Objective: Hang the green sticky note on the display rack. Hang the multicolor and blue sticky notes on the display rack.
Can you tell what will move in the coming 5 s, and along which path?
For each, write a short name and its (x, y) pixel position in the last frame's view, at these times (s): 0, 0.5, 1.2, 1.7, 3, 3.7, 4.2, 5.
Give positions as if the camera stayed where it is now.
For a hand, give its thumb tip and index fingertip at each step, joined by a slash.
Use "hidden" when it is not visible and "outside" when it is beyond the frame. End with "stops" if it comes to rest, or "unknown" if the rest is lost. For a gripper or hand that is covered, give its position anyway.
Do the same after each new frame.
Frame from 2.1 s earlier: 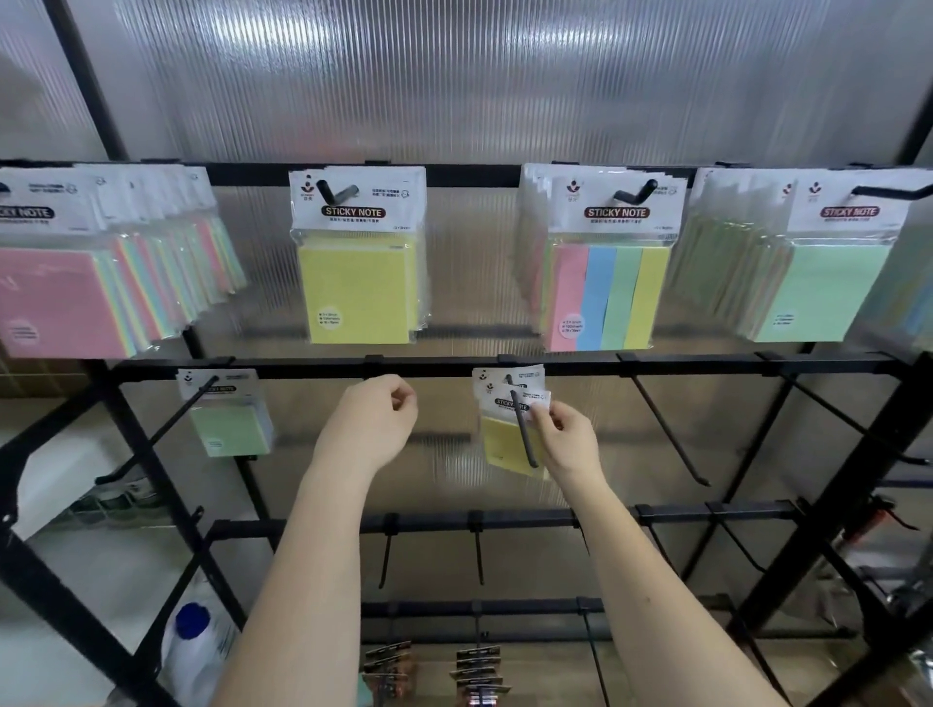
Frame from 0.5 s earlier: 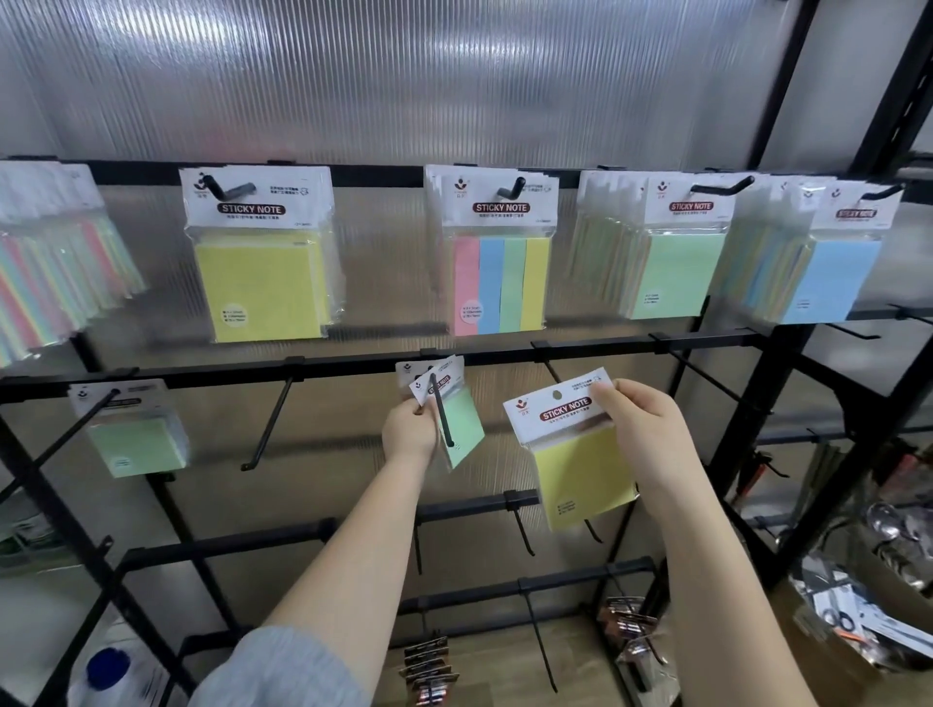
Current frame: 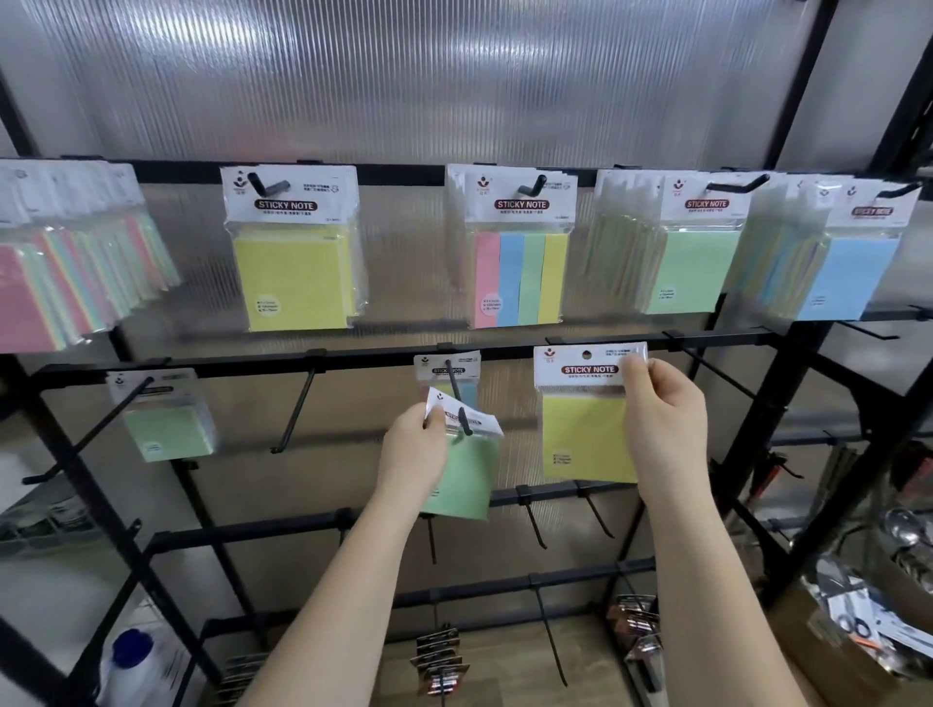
yellow sticky note pack: (590, 414) (554, 379) (284, 255) stops
green sticky note pack: (461, 458) (406, 453) (212, 409) (187, 408) (653, 315) (737, 248) (706, 247) (703, 246)
left hand: (433, 404)/(428, 433) (384, 375)/(405, 412) (138, 345)/(167, 391) (106, 341)/(148, 385) (629, 250)/(617, 310) (723, 186)/(738, 222) (699, 184)/(680, 227) (540, 346)/(540, 370)
right hand: (632, 353)/(631, 405) (581, 324)/(571, 364) (284, 177)/(288, 208) (297, 183)/(314, 231) (692, 375)/(679, 368) (729, 393)/(711, 381) (727, 392)/(709, 382) (644, 368)/(626, 363)

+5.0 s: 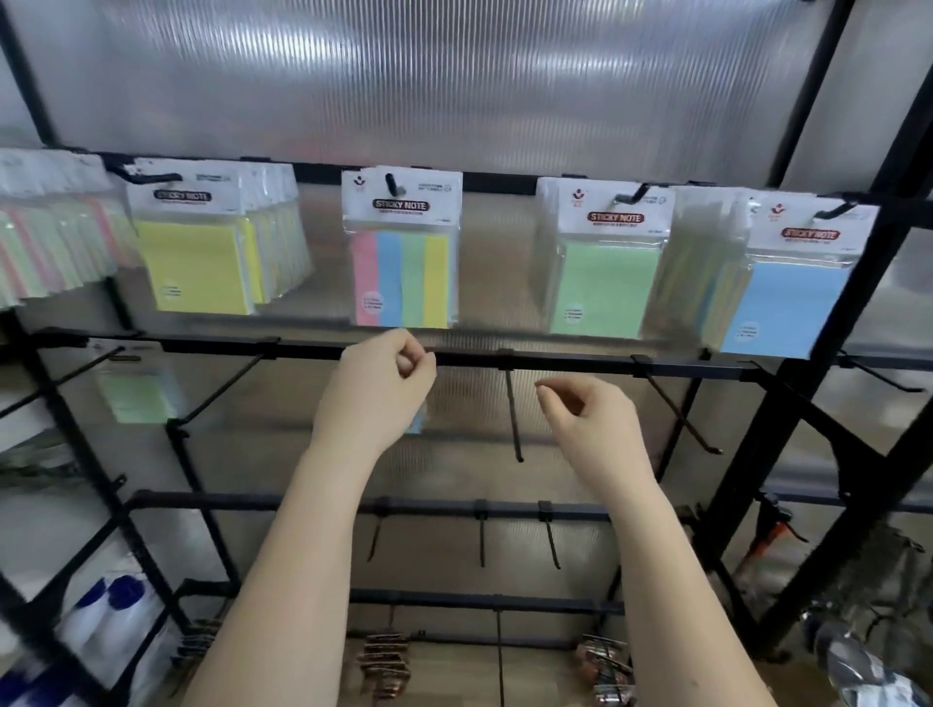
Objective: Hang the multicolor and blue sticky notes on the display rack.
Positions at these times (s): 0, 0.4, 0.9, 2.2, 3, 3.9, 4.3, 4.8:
multicolor striped sticky note pack: (414, 415) (414, 415) (398, 394) (396, 473) (461, 455) (488, 421) (437, 363) (404, 257)
blue sticky note pack: hidden hidden hidden (384, 390) (394, 402) (337, 483) (262, 446) (226, 410)
left hand: (427, 350)/(421, 374) (290, 364)/(286, 384) (246, 370)/(239, 388) (350, 370)/(353, 380) (377, 381)/(385, 386) (314, 418)/(302, 459) (228, 386)/(234, 430) (191, 349)/(189, 397)
right hand: (544, 385)/(531, 379) (433, 390)/(433, 383) (404, 380)/(413, 378) (383, 407)/(390, 443) (463, 388)/(447, 418) (498, 364)/(499, 399) (450, 292)/(473, 347) (405, 164)/(444, 234)

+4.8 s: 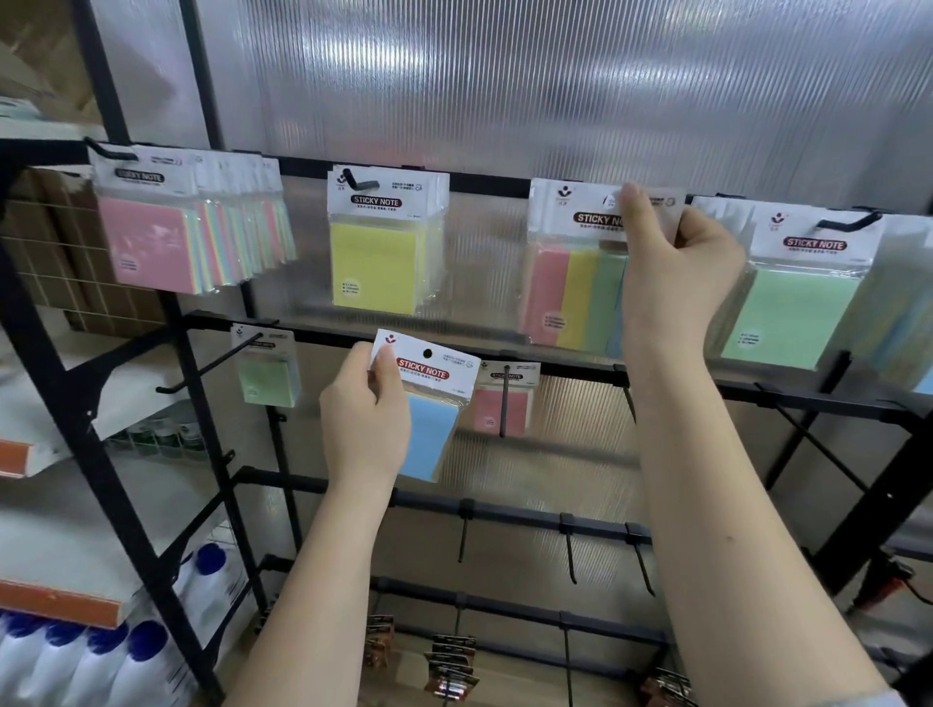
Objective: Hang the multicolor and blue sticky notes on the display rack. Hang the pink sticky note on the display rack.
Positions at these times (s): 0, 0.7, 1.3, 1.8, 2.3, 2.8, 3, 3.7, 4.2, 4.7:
multicolor striped sticky note pack: (602, 273) (586, 271) stops
blue sticky note pack: (420, 407) (411, 395) (477, 388) (785, 410) outside outside outside stops
left hand: (380, 346)/(382, 391) (369, 334)/(373, 380) (440, 321)/(446, 371) (760, 329)/(748, 388) outside outside outside (874, 375)/(862, 403) (512, 376)/(507, 393) (406, 366)/(403, 383)
right hand: (625, 184)/(672, 254) (613, 190)/(634, 241) (720, 267)/(696, 279) (880, 444)/(862, 431) outside outside outside (884, 449)/(864, 427) (655, 395)/(645, 387) (531, 383)/(544, 382)

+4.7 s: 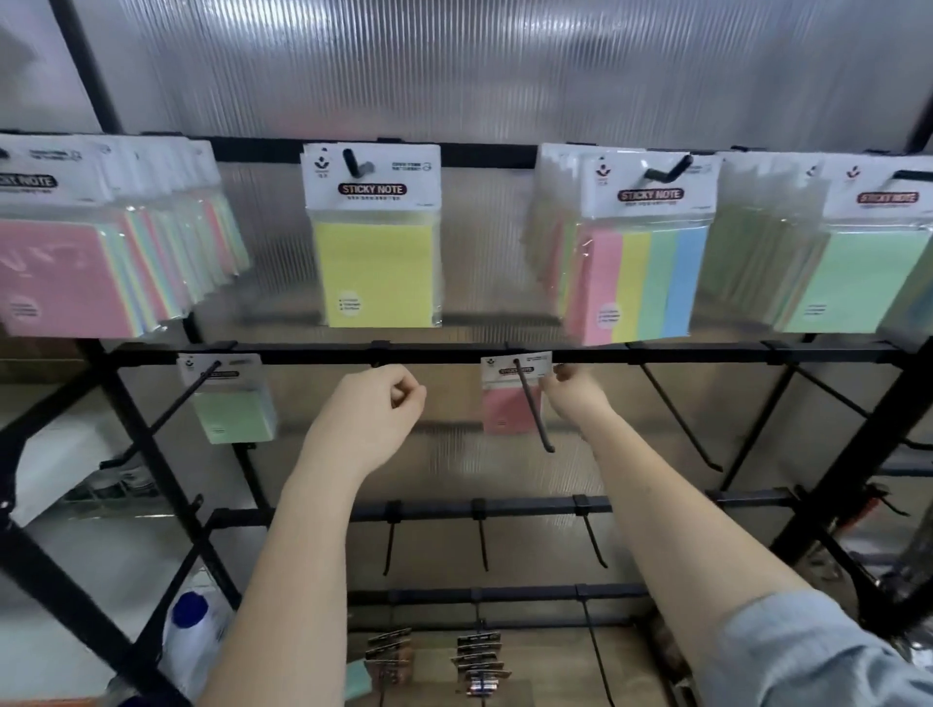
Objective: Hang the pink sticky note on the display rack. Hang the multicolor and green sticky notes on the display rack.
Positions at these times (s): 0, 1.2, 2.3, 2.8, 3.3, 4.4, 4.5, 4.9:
pink sticky note pack: (515, 394) (564, 496) (94, 342) outside (46, 241) (54, 242) stops
left hand: (420, 383)/(419, 403) (396, 404)/(399, 424) (41, 427)/(77, 415) (66, 414)/(91, 429) (76, 404)/(116, 396) (77, 394)/(101, 386) (73, 392)/(99, 385) (62, 401)/(87, 391)
right hand: (544, 374)/(553, 369) (590, 439)/(586, 471) (83, 265)/(83, 318) outside (24, 154)/(60, 223) (231, 349)/(238, 359) (244, 365)/(254, 367) (242, 380)/(249, 389)

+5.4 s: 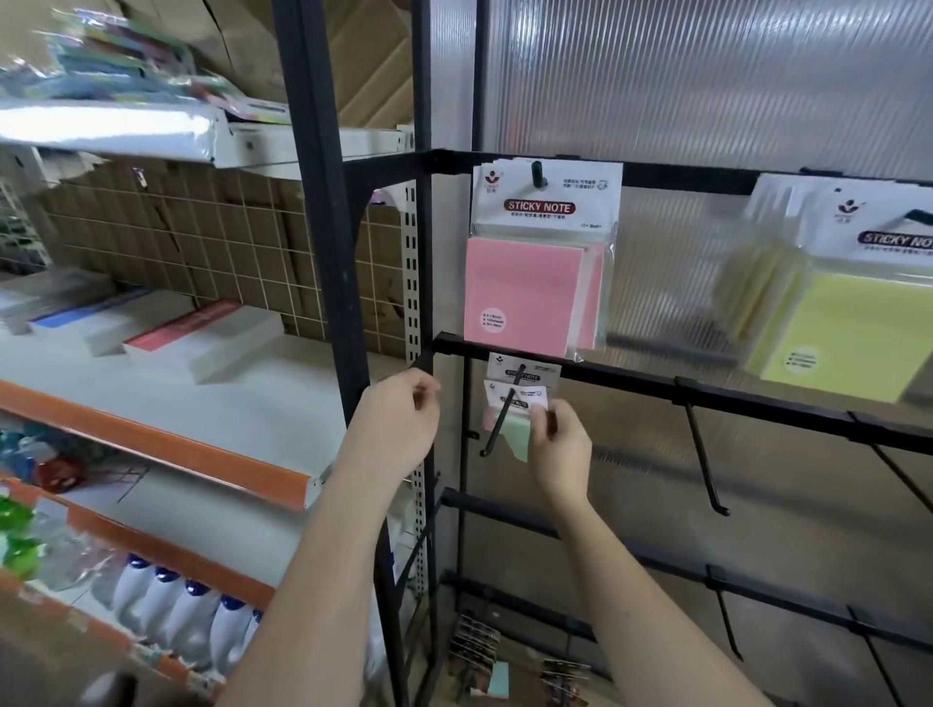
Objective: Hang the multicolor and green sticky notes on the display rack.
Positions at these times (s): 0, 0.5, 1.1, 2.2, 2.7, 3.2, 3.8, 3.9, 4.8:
green sticky note pack: (515, 420) (487, 508) (640, 511) (660, 497) (653, 544) (899, 689) outside hidden outside
multicolor striped sticky note pack: (522, 372) (522, 372) (517, 403) (508, 416) (464, 506) (563, 526) outside outside outside
left hand: (426, 386)/(440, 378) (414, 402)/(433, 395) (494, 382)/(499, 389) (489, 387)/(492, 402) (458, 414)/(463, 444) (565, 428)/(538, 479) outside outside outside
right hand: (538, 404)/(534, 427) (523, 444)/(503, 470) (707, 441)/(674, 462) (748, 445)/(706, 461) (770, 498)/(717, 511) outside unknown

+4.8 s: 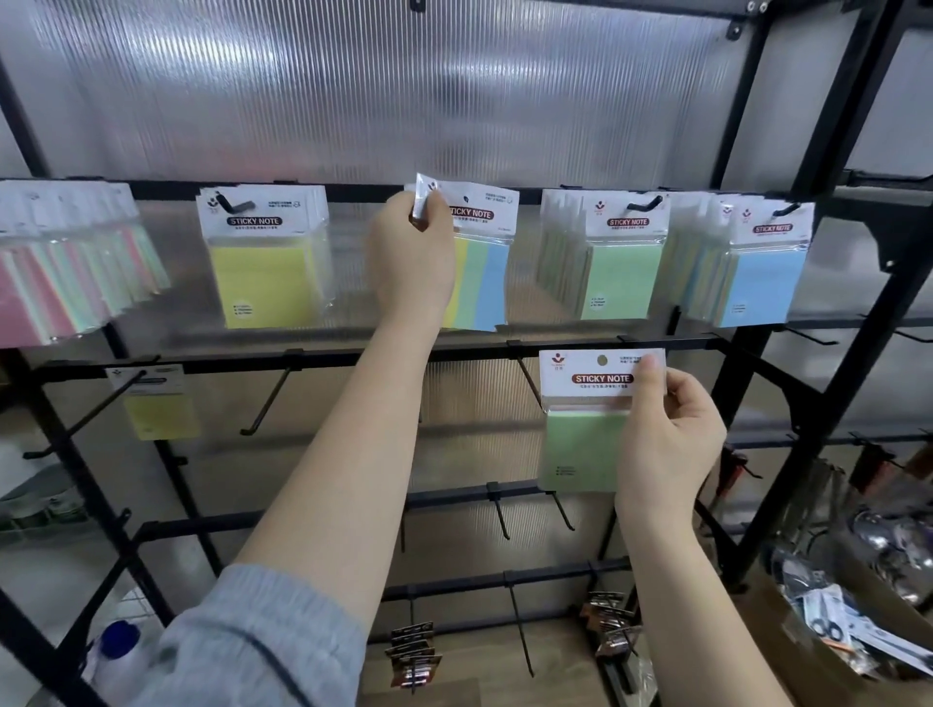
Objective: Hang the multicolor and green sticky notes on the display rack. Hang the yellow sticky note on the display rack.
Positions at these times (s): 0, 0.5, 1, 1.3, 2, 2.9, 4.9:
green sticky note pack: (596, 421) (586, 411) (569, 402) (566, 399) (628, 264) (622, 260) hidden
left hand: (432, 195)/(425, 236) (422, 195)/(419, 236) (425, 196)/(417, 237) (438, 199)/(417, 239) (400, 265)/(401, 261) (391, 349)/(397, 356) outside
right hand: (659, 353)/(628, 386) (642, 346)/(615, 376) (623, 337)/(597, 369) (618, 335)/(594, 367) (674, 198)/(674, 245) (657, 208)/(659, 222) (175, 389)/(194, 396)

